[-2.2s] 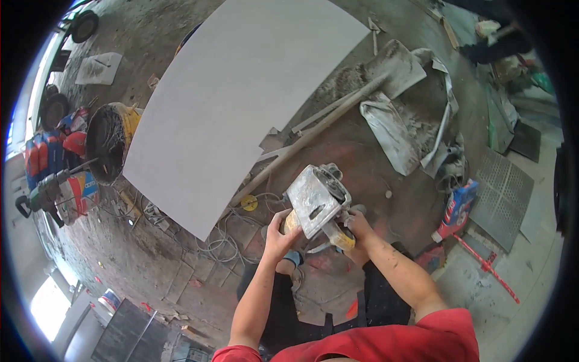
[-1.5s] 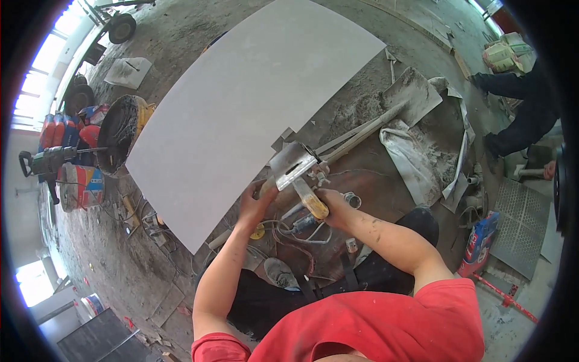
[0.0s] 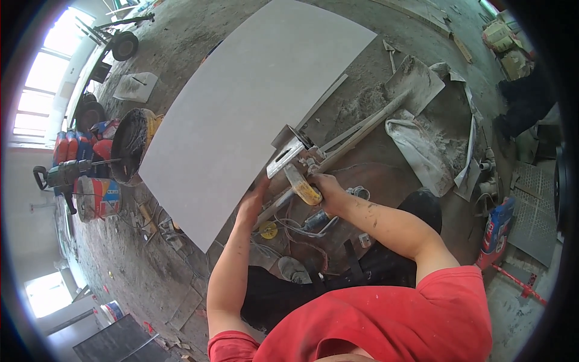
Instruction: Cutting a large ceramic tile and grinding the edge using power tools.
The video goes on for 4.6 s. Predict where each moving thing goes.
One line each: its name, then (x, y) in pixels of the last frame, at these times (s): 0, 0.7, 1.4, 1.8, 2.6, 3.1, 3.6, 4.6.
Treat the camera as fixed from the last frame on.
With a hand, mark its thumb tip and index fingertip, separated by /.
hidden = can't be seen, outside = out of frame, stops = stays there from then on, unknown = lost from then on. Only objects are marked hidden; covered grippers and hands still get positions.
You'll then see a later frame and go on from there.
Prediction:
handheld circular tile saw: (293, 165) (293, 163) (296, 163) (293, 164) (294, 163) (293, 163) (288, 167) (394, 217)
left hand: (266, 179)/(255, 173) (264, 181)/(253, 176) (267, 181)/(257, 176) (265, 182)/(254, 175) (263, 178)/(254, 169) (264, 176)/(258, 170) (261, 181)/(250, 176) (380, 217)/(369, 201)
right hand: (304, 202)/(302, 183) (305, 206)/(301, 185) (304, 194)/(301, 183) (304, 181)/(302, 180) (303, 197)/(300, 183) (304, 182)/(301, 180) (302, 185)/(300, 182) (401, 230)/(398, 228)

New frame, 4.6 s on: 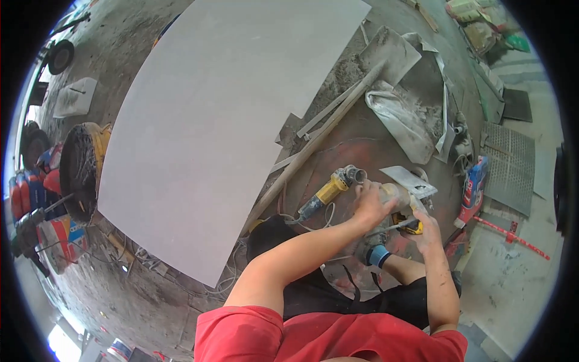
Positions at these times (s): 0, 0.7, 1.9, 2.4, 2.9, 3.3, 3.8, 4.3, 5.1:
handheld circular tile saw: (404, 196) (383, 167) stops
yellow angle grinder: (328, 191) (328, 191) (328, 191) (363, 265) (453, 306) (454, 297) (430, 309) (430, 291) (432, 246)
green and silver hole saw bit: (358, 176) (358, 176) (358, 176) (379, 263) (462, 288) hidden hidden hidden (440, 238)
left hand: (394, 200)/(377, 185) (291, 121)/(294, 115) (333, 277)/(325, 265) (376, 276)/(367, 256) (457, 315)/(457, 301) (454, 312)/(456, 294) (440, 318)/(448, 303) (446, 303)/(455, 289) (447, 250)/(440, 236)
right hand: (418, 210)/(410, 207) (400, 182)/(402, 184) (364, 182)/(357, 168) (386, 280)/(377, 264) (467, 295)/(458, 292) (467, 291)/(454, 286) (453, 292)/(449, 290) (456, 274)/(456, 271) (439, 256)/(435, 253)

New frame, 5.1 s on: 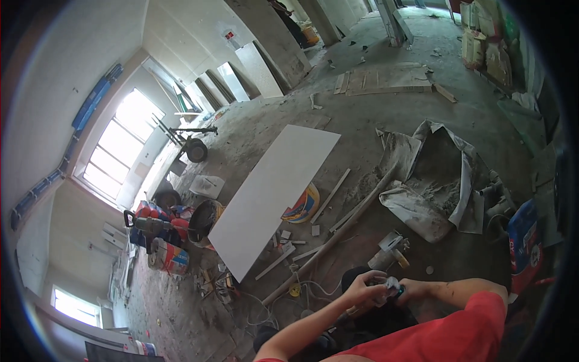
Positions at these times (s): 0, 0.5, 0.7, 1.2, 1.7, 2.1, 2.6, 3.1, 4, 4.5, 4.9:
yellow angle grinder: (380, 291) (388, 291) (388, 288) (365, 261) (301, 279) (296, 296) (300, 299) (295, 303) (278, 309) (291, 263) (331, 266)
yellow grinding disc: (295, 290) (295, 290) (295, 290) (295, 290) (295, 290) (295, 290) (295, 290) (295, 290) (298, 292) (351, 273) (366, 244)
green and silver hole saw bit: (400, 290) (404, 291) (402, 287) (383, 262) (310, 268) (287, 286) (290, 287) (290, 290) (288, 295) (288, 298) hidden
left hand: (384, 290)/(385, 280) (389, 302)/(390, 280) (387, 299)/(389, 277) (370, 269)/(364, 253) (301, 281)/(292, 271) (295, 295)/(286, 291) (297, 298)/(288, 294) (293, 302)/(283, 299) (275, 305)/(267, 301) (295, 276)/(281, 256) (335, 276)/(323, 257)
right hand: (396, 307)/(393, 303) (400, 306)/(400, 302) (398, 303)/(398, 301) (395, 258)/(386, 265) (316, 275)/(315, 269) (300, 311)/(299, 305) (296, 295)/(293, 282) (306, 287)/(310, 285) (294, 286)/(295, 286) (352, 250)/(337, 262) (363, 232)/(357, 223)

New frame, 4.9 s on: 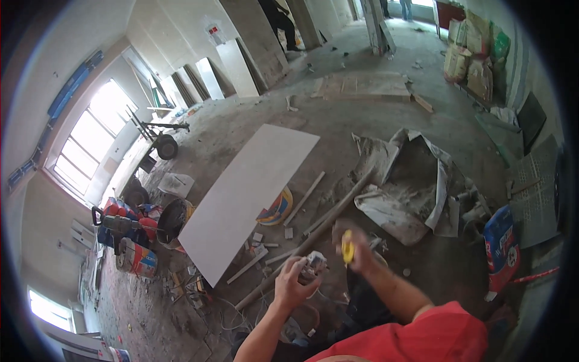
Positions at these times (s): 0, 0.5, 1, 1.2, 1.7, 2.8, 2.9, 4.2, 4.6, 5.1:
yellow angle grinder: (310, 270) (301, 270) (308, 273) (314, 270) (325, 272) (308, 272) (308, 272) (307, 269) (304, 268) (294, 268)
yellow grinding disc: (347, 247) (345, 203) (335, 264) (339, 259) (342, 270) (330, 263) (330, 262) (327, 264) (326, 262) (315, 259)
left hand: (318, 280)/(304, 261) (312, 279)/(297, 263) (318, 280)/(305, 267) (323, 280)/(308, 265) (332, 284)/(318, 269) (318, 278)/(302, 267) (318, 278)/(302, 267) (317, 276)/(300, 263) (314, 275)/(299, 262) (303, 274)/(289, 262)
right hand: (345, 234)/(338, 225) (337, 204)/(328, 192) (329, 256)/(325, 256) (330, 260)/(326, 260) (345, 254)/(332, 258) (329, 264)/(329, 260) (329, 266)/(329, 260) (335, 261)/(326, 268) (342, 253)/(337, 245) (330, 269)/(326, 264)

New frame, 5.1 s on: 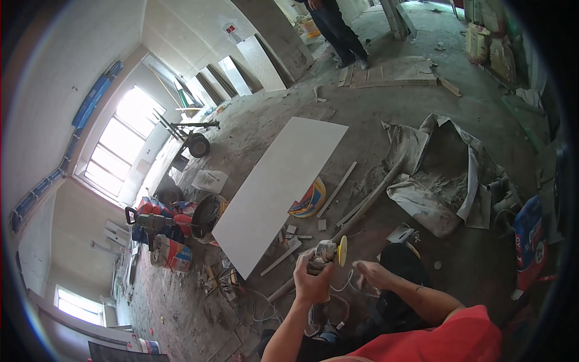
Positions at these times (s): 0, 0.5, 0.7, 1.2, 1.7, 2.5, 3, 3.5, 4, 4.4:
yellow angle grinder: (322, 260) (322, 265) (327, 267) (315, 262) (305, 260) (304, 277) (315, 246) (291, 246) (279, 256) (287, 245)
yellow grinding disc: (343, 251) (343, 254) (347, 261) (332, 240) (315, 238) (308, 243) (298, 193) (280, 202) (273, 235) (276, 231)
left hand: (331, 266)/(317, 254) (331, 268)/(319, 256) (340, 269)/(327, 255) (322, 255)/(304, 243) (311, 254)/(292, 246) (300, 263)/(284, 245) (319, 288)/(328, 276) (284, 280)/(288, 271) (207, 253)/(209, 254) (231, 253)/(238, 255)
right hand: (358, 261)/(354, 256) (351, 254)/(353, 234) (336, 268)/(338, 247) (336, 254)/(335, 232) (330, 256)/(331, 234) (317, 289)/(303, 280) (316, 248)/(306, 234) (295, 232)/(294, 224) (275, 261)/(282, 251) (283, 256)/(287, 248)

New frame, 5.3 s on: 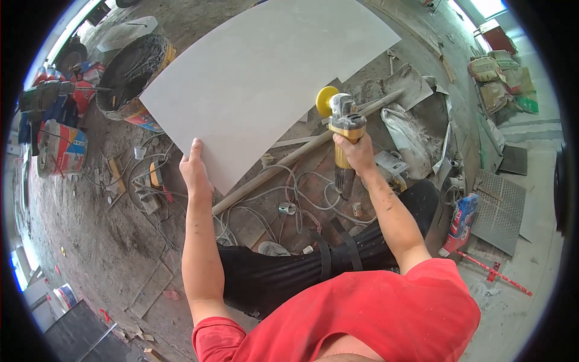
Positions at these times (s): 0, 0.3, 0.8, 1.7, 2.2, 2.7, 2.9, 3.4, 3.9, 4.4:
yellow angle grinder: (346, 129) (349, 131) (334, 143) (314, 179) (293, 202) (301, 196) (275, 223) (290, 207) (294, 192) (325, 151)
yellow grinding disc: (327, 100) (331, 101) (314, 118) (291, 156) (269, 179) (277, 172) (253, 203) (265, 185) (271, 174) (308, 128)
left hand: (198, 140)/(203, 142) (198, 141)/(204, 142) (196, 142)/(203, 142) (211, 150)/(216, 152) (211, 150)/(217, 154) (211, 151)/(217, 151) (210, 153)/(216, 153) (215, 149)/(221, 148) stops
right hand: (333, 143)/(334, 132) (337, 141)/(339, 130) (330, 153)/(332, 138) (306, 197)/(309, 177) (287, 223)/(291, 201) (285, 222)/(291, 203) (278, 232)/(283, 212) (283, 210)/(288, 194) (282, 205)/(286, 182) (306, 170)/(314, 150)

